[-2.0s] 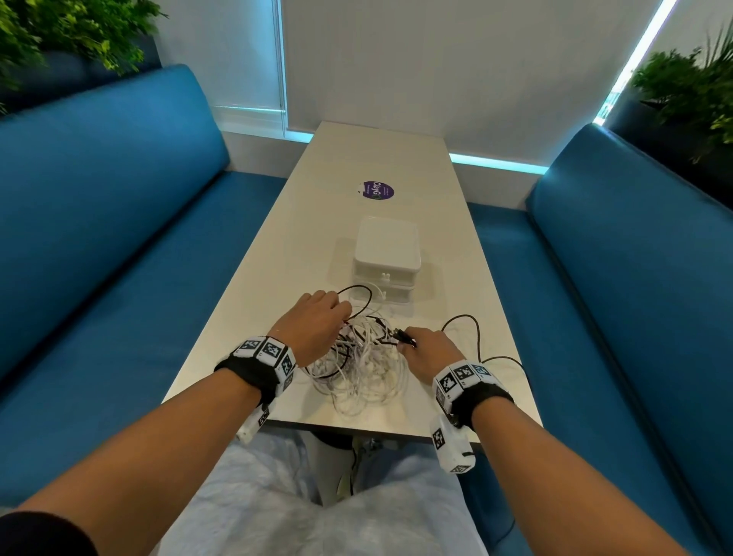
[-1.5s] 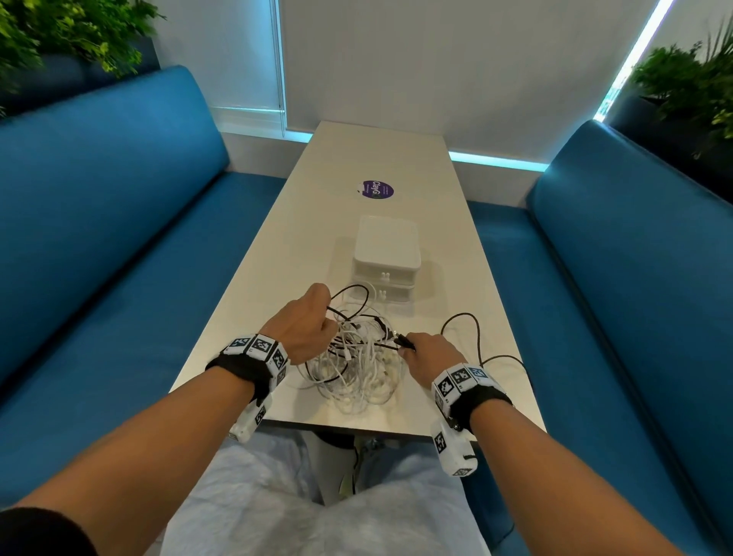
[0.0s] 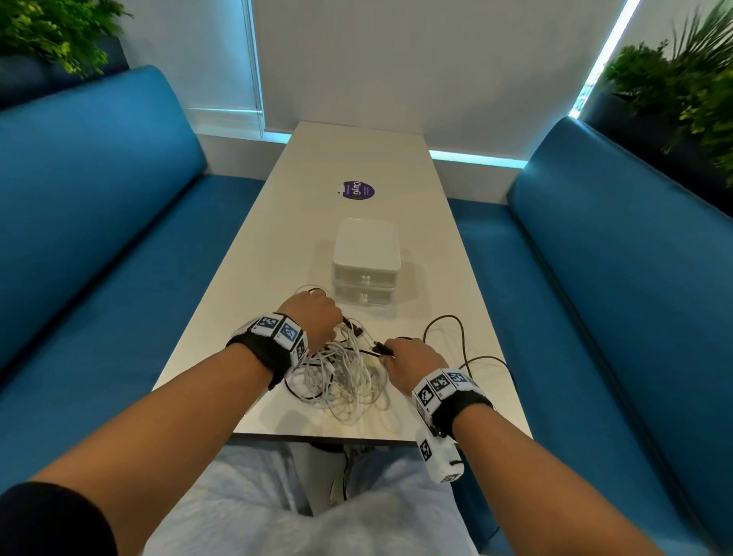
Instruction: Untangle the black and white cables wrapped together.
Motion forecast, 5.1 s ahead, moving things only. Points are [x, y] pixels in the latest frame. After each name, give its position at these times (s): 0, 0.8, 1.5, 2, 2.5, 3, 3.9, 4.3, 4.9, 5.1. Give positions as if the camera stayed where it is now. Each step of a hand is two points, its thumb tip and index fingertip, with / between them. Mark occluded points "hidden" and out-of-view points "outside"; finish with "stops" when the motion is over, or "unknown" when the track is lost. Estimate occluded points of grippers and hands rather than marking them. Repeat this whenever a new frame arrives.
black cable: [384, 350] [388, 351] [409, 337] [385, 336] [387, 333] [402, 334] [404, 341] [425, 331] stops
white cable bundle: [341, 371] [335, 352] [317, 340] [331, 352] [343, 364] [342, 364] [334, 348] [340, 358] [336, 352] [334, 353]
left hand: [330, 326]/[329, 321] [307, 295]/[295, 290] [362, 345]/[361, 349] [359, 343]/[361, 351] [349, 351]/[352, 341] [337, 351]/[338, 327] [347, 350]/[353, 344] [363, 347]/[358, 350] [339, 353]/[352, 347] [337, 353]/[348, 351]
right hand: [382, 353]/[387, 356] [390, 358]/[392, 362] [412, 339]/[413, 340] [384, 339]/[380, 322] [387, 337]/[387, 346] [407, 335]/[407, 342] [427, 333]/[427, 342] [374, 349]/[367, 341] [408, 341]/[413, 344] [401, 342]/[408, 344]

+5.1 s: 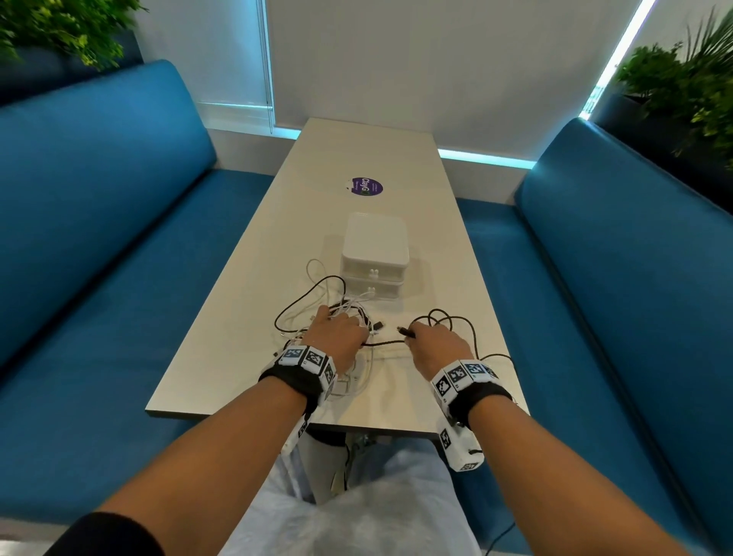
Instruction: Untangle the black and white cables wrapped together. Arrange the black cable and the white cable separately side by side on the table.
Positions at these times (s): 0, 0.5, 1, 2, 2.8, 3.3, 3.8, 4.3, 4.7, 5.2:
black cable: [429, 322] [428, 325] [428, 319] [436, 330] [460, 336] [459, 336] [459, 338] [461, 334] stops
white cable bundle: [341, 344] [345, 349] [339, 345] [279, 329] [279, 330] [277, 329] [288, 337] stops
left hand: [344, 344]/[356, 342] [352, 336]/[359, 337] [345, 344]/[355, 334] [333, 341]/[331, 346] [348, 334]/[342, 332] [321, 341]/[332, 331] [360, 323]/[363, 328] [362, 331]/[358, 338] [369, 334]/[366, 349] [362, 339]/[364, 341]
right hand: [408, 335]/[415, 338] [372, 338]/[373, 342] [402, 332]/[407, 338] [399, 354]/[391, 345] [398, 339]/[397, 345] [393, 340]/[388, 348] [368, 330]/[372, 343] [382, 320]/[387, 334] [373, 325]/[378, 340] [416, 329]/[415, 337]

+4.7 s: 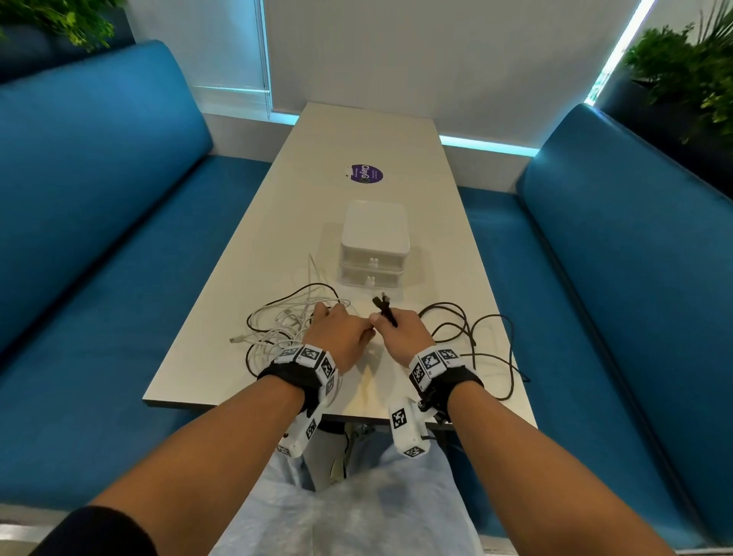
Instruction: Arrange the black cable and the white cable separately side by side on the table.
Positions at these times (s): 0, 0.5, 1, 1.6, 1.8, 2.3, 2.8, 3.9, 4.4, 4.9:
white cable bundle: [286, 328] [281, 329] [282, 332] [275, 332] [278, 336] [270, 330] [281, 333] [275, 335] stops
left hand: [369, 324]/[365, 339] [361, 329]/[363, 331] [362, 339]/[360, 341] [356, 334]/[358, 339] [356, 334]/[363, 340] [348, 328]/[352, 330] [355, 332]/[363, 343] [353, 328]/[356, 332] [352, 327]/[356, 329] [358, 331]/[356, 334]
right hand: [373, 314]/[378, 330] [416, 319]/[415, 327] [367, 317]/[373, 331] [402, 322]/[402, 330] [381, 324]/[383, 332] [420, 332]/[423, 334] [379, 327]/[380, 337] [413, 310]/[418, 316] [373, 331]/[374, 339] [438, 335]/[439, 337]

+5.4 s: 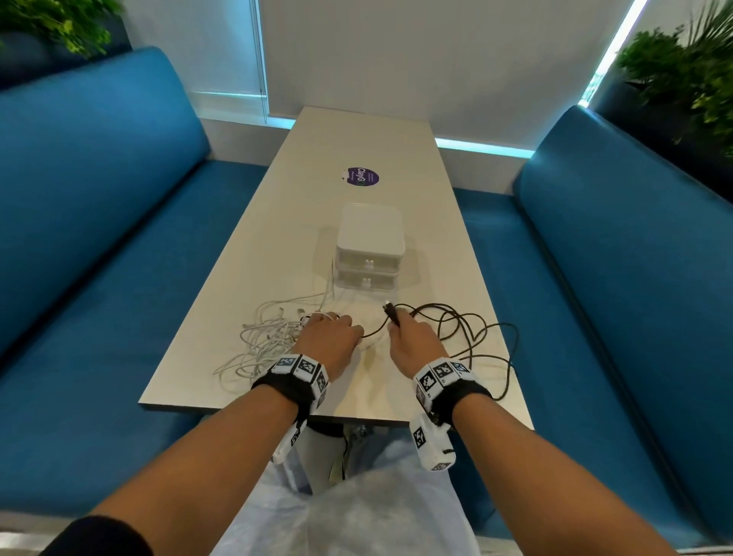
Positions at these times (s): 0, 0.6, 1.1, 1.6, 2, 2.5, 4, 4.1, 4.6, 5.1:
white cable bundle: [270, 342] [272, 335] [267, 337] [270, 337] [261, 336] [273, 334] [277, 329] [276, 328] [283, 322] [276, 328]
left hand: [357, 334]/[353, 336] [345, 343]/[343, 343] [351, 337]/[344, 340] [353, 336]/[347, 338] [349, 328]/[342, 329] [348, 336]/[352, 337] [349, 335]/[352, 332] [347, 332]/[352, 332] [350, 333]/[357, 322] [355, 346]/[353, 324]
right hand: [391, 323]/[393, 311] [397, 335]/[398, 337] [421, 322]/[424, 318] [378, 337]/[380, 343] [435, 337]/[434, 342] [368, 334]/[366, 332] [373, 335]/[374, 338] [367, 341]/[370, 348] [389, 329]/[387, 338] [367, 329]/[365, 338]

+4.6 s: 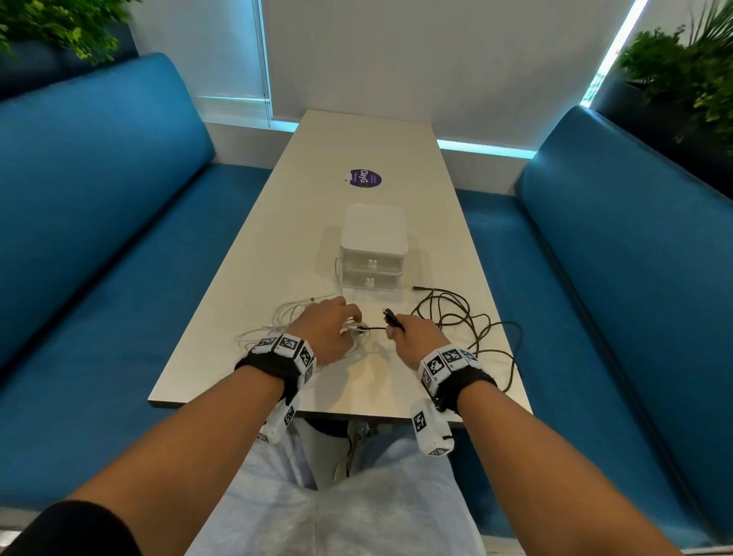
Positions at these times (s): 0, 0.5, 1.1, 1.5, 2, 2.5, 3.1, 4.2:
white cable bundle: [289, 321] [282, 327] [263, 331] [262, 332] [260, 326] [263, 323] [294, 335] [285, 310]
left hand: [354, 332]/[361, 321] [359, 345]/[357, 323] [333, 335]/[327, 316] [335, 317]/[337, 295] [324, 310]/[327, 301] [320, 314]/[337, 295] [314, 308]/[338, 305] [332, 305]/[355, 307]
right hand: [393, 327]/[391, 336] [371, 328]/[369, 336] [433, 336]/[429, 338] [415, 336]/[411, 331] [464, 339]/[465, 343] [411, 325]/[404, 339] [392, 333]/[384, 344] [369, 341]/[369, 349]

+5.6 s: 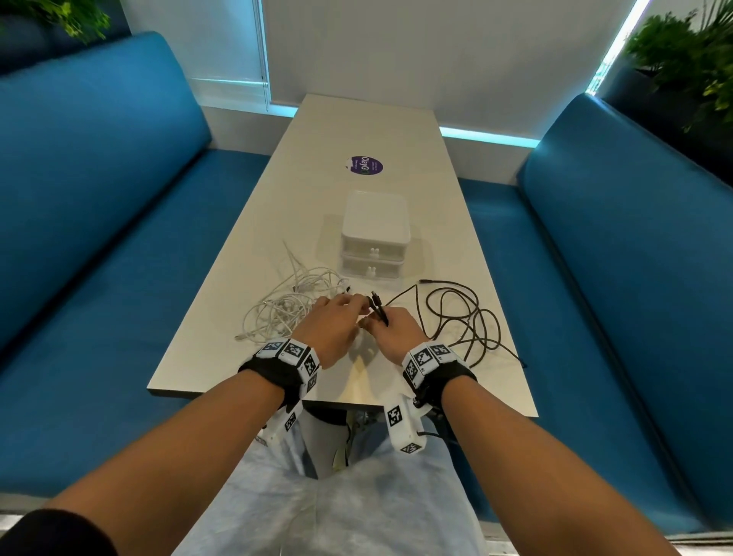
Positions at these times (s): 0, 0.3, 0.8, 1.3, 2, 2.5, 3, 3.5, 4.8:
white cable bundle: [291, 305] [289, 300] [290, 302] [288, 297] [288, 303] [287, 297] [292, 299] [293, 297] [320, 323]
left hand: [353, 327]/[363, 307] [355, 323]/[342, 330] [360, 319]/[346, 334] [352, 324]/[345, 327] [358, 333]/[356, 333] [353, 328]/[360, 320] [349, 334]/[351, 328] [355, 327]/[353, 326] [345, 325]/[342, 304]
right hand: [364, 321]/[368, 333] [386, 309]/[386, 319] [374, 304]/[381, 326] [410, 300]/[403, 314] [361, 307]/[358, 326] [398, 306]/[404, 315] [383, 295]/[384, 305] [402, 306]/[406, 311] [385, 314]/[396, 322]

